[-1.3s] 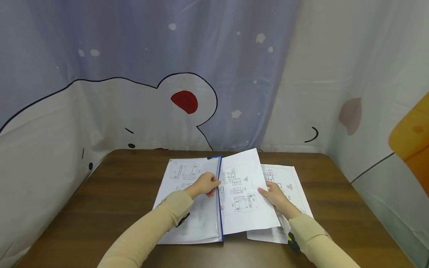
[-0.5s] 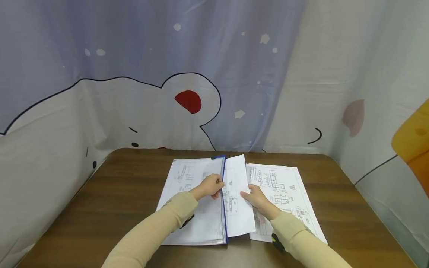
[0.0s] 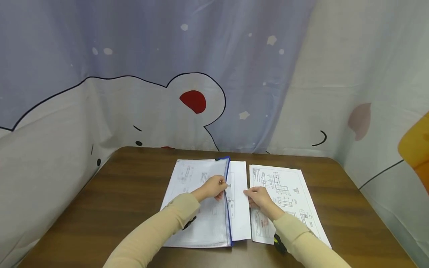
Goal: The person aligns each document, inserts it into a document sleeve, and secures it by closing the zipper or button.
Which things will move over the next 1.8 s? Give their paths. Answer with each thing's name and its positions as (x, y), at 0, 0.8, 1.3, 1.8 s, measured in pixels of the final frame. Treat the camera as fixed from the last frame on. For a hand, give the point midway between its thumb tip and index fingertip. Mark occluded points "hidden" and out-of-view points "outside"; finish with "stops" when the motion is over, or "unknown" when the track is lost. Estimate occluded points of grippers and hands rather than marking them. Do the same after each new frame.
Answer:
white technical drawing sheet: (215, 200) (203, 202) (202, 203) (193, 201)
right hand: (242, 191) (230, 191) stops

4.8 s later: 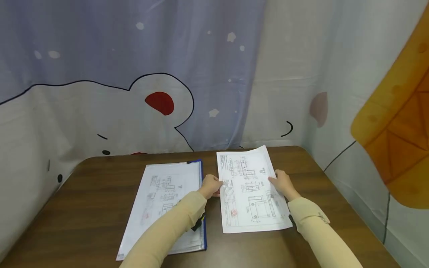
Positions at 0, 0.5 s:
technical drawing sheet with red stamp: (249, 188) (231, 187)
left hand: (220, 183) (201, 177)
right hand: (267, 177) (248, 182)

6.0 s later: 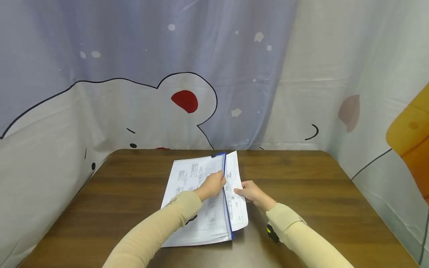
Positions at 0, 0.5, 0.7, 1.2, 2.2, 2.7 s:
translucent document sleeve with blue zipper: (196, 198) (200, 199) (200, 198) (201, 198) (192, 203) (214, 221)
technical drawing sheet with red stamp: (210, 195) (203, 197) (203, 197) (200, 198) (192, 202) (214, 220)
left hand: (223, 179) (225, 179) (224, 178) (225, 180) (210, 190) (203, 191)
right hand: (232, 190) (223, 192) (226, 189) (226, 191) (236, 190) (241, 200)

